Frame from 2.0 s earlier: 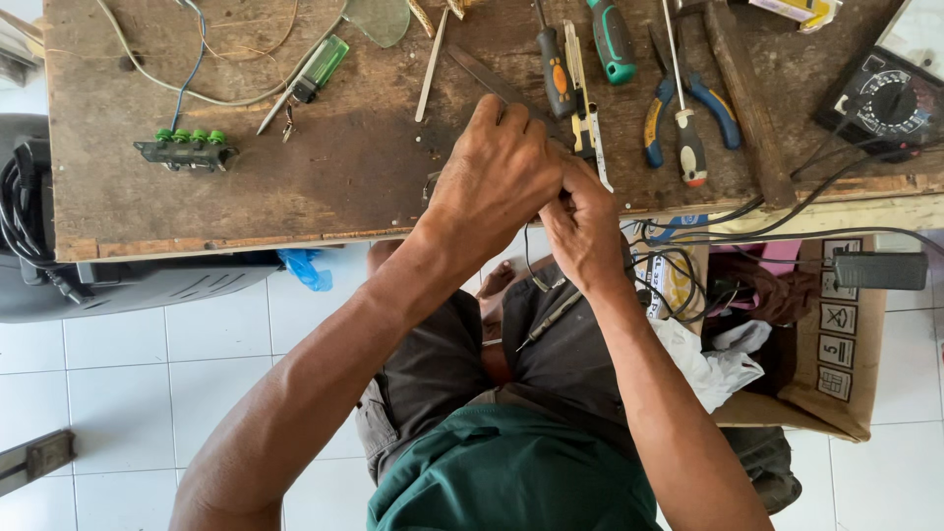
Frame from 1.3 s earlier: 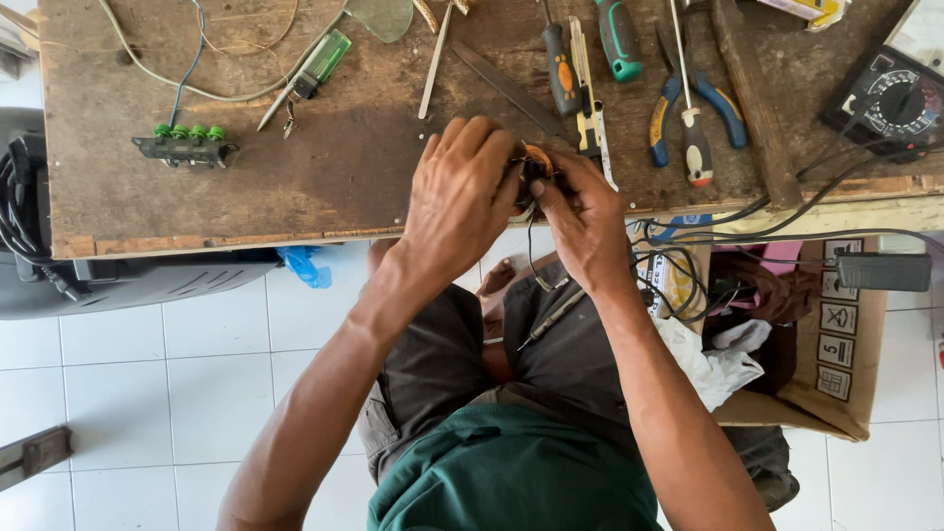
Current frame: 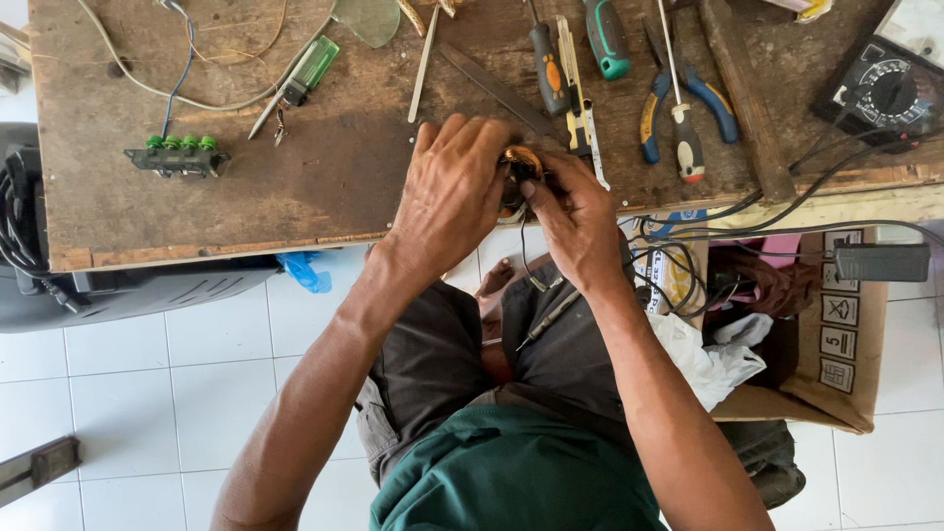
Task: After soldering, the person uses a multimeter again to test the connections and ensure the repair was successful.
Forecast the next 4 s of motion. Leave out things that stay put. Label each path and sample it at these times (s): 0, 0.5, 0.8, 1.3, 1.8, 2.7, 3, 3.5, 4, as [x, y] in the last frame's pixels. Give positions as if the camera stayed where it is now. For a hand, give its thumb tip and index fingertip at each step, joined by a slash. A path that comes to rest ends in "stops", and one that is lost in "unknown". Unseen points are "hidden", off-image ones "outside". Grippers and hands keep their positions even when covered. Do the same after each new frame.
motor stator with copper coils: [519, 177] [509, 176] [506, 183] [500, 187] [499, 189] [508, 182] stops
left hand: [503, 170]/[505, 154] [519, 208]/[496, 143] [525, 231]/[490, 142] [525, 238]/[490, 143] stops
right hand: [522, 178]/[525, 150] [530, 179]/[526, 146] [526, 180]/[525, 148] [517, 170]/[514, 157] [508, 170]/[512, 173] [534, 159]/[528, 147] [541, 162]/[531, 150] [533, 164]/[516, 157] [536, 158]/[519, 156]

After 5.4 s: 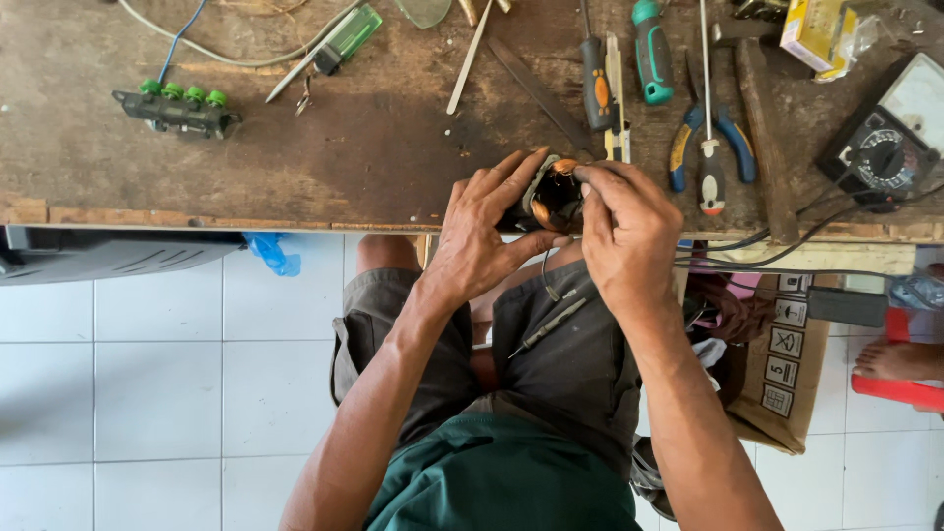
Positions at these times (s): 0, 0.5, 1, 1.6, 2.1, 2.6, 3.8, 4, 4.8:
motor stator with copper coils: [553, 193] [555, 197] [554, 197] [539, 169] [518, 123] [525, 139] stops
left hand: [566, 247]/[540, 151] [569, 246]/[544, 146] [571, 248]/[545, 143] [551, 211]/[516, 145] [534, 178]/[482, 81] [525, 189]/[502, 91] [515, 182]/[504, 87] [522, 181]/[508, 82] [497, 154]/[492, 100]
right hand: [586, 177]/[572, 169] [590, 172]/[574, 171] [591, 188]/[583, 178] [573, 181]/[575, 155] [559, 174]/[565, 139] [577, 159]/[569, 139] [599, 127]/[592, 117] [586, 128]/[580, 122] [584, 133]/[585, 131]

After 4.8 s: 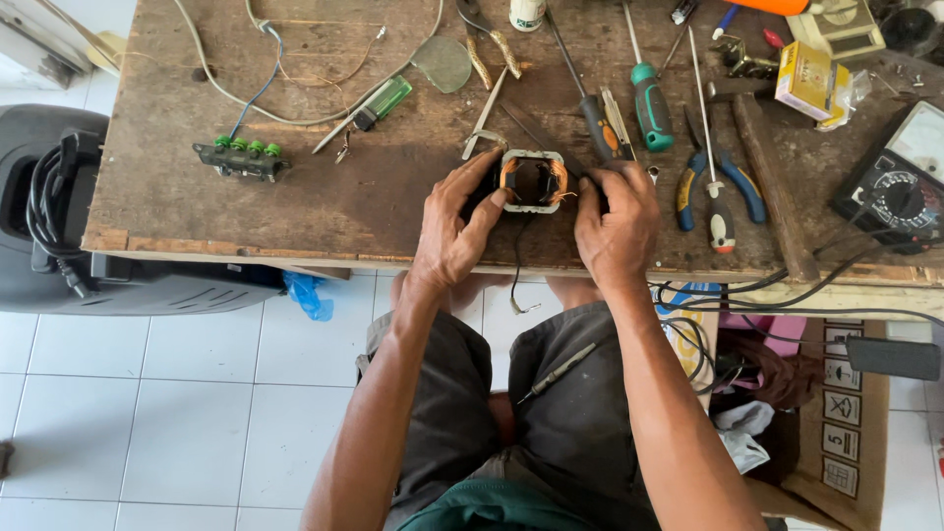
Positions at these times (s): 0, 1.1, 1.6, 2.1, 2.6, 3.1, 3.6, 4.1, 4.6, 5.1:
motor stator with copper coils: [533, 181] [530, 184] [538, 184] [539, 184] [539, 183] [540, 184] [540, 186] [544, 179] [550, 155] [539, 162]
right hand: [587, 178]/[587, 176] [515, 206]/[558, 157] [537, 210]/[555, 175] [537, 208]/[557, 171] [539, 207]/[557, 172] [538, 208]/[556, 174] [525, 201]/[564, 157] [527, 210]/[578, 146] [552, 184]/[592, 135] [561, 149]/[567, 128]

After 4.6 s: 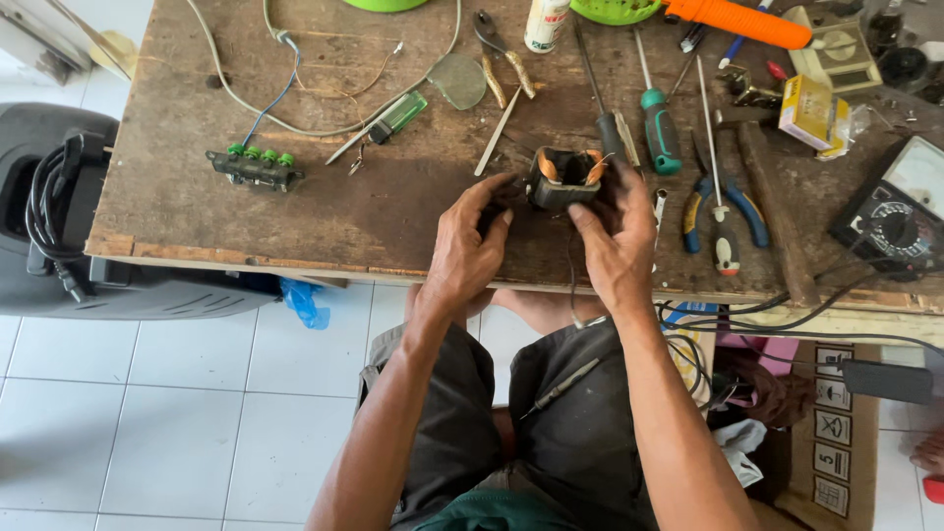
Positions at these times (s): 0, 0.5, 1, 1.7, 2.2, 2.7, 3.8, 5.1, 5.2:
long grey multimeter probe: [563, 386] [563, 386] [563, 386] [563, 386] [563, 386] [563, 386] hidden [615, 282] [596, 272]
black multimeter probe: hidden hidden hidden hidden hidden hidden hidden [499, 326] [470, 264]
left hand: [508, 214]/[513, 174] [533, 221]/[521, 181] [528, 220]/[513, 184] [533, 229]/[517, 188] [532, 229]/[516, 188] [548, 320]/[546, 301] [551, 491]/[580, 409] [507, 334]/[516, 324] [476, 272]/[477, 239]
right hand: [568, 207]/[609, 162] [580, 175]/[585, 154] [660, 262]/[660, 250] [674, 317]/[672, 324] [688, 322]/[686, 318] [667, 327]/[642, 324] [599, 449]/[581, 446] [629, 266]/[613, 224] [606, 252]/[588, 231]

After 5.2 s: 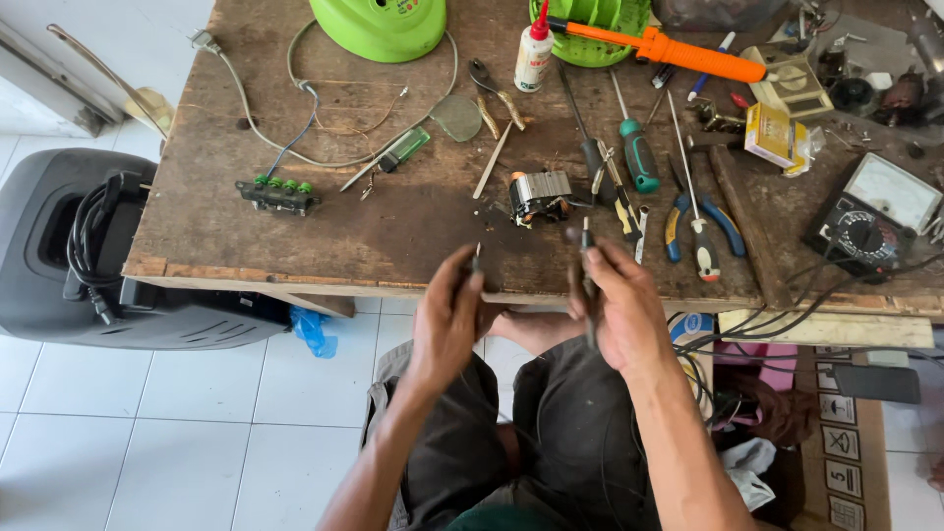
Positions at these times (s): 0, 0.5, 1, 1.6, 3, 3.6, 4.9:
long grey multimeter probe: [587, 280] [561, 263] [560, 268] [559, 266] [549, 258] [523, 255] [536, 274]
black multimeter probe: [470, 271] [476, 231] [477, 228] [477, 228] [479, 233] [478, 247] [492, 246]
left hand: [476, 277]/[477, 250] [490, 224]/[490, 209] [487, 221]/[488, 209] [484, 224]/[485, 211] [486, 227]/[489, 212] [502, 234]/[504, 242] [502, 236]/[498, 252]
right hand: [591, 256]/[575, 239] [562, 224]/[557, 214] [564, 230]/[560, 219] [564, 235]/[558, 219] [553, 247]/[546, 233] [513, 254]/[514, 238] [888, 254]/[902, 272]

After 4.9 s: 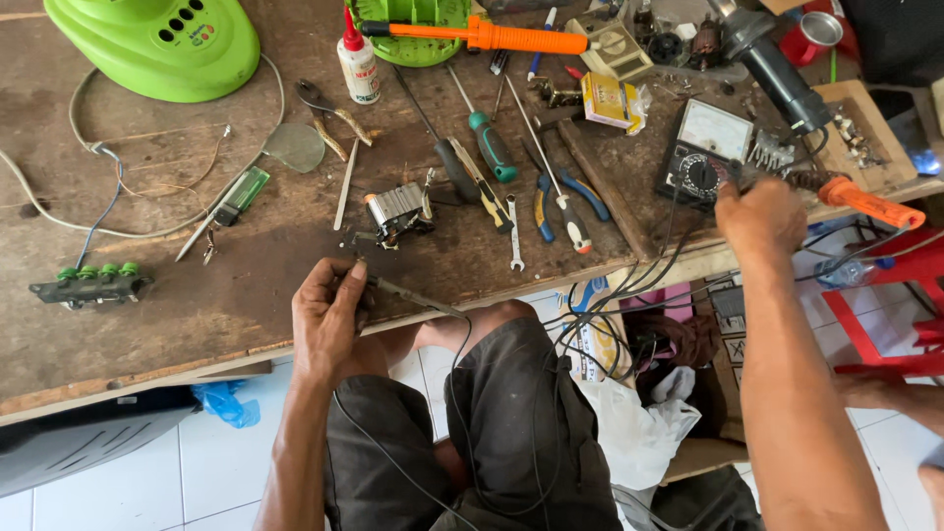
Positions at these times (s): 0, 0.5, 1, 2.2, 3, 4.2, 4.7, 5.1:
long grey multimeter probe: [410, 295] [408, 299] [405, 291] [408, 295] [378, 293] [433, 268] stops
black multimeter probe: [354, 280] [352, 283] [348, 281] [349, 277] [344, 290] [339, 263] stops
left hand: [362, 267]/[363, 284] [363, 269]/[362, 290] [351, 266]/[359, 276] [359, 269]/[362, 285] [356, 274]/[359, 281] [343, 253]/[351, 248] stops
right hand: [722, 188]/[737, 201] [710, 167]/[738, 185] [667, 177]/[685, 181] [696, 177]/[711, 177] [377, 305]/[367, 270] [427, 249]/[417, 229] [424, 253]/[413, 246] [426, 253]/[414, 234]

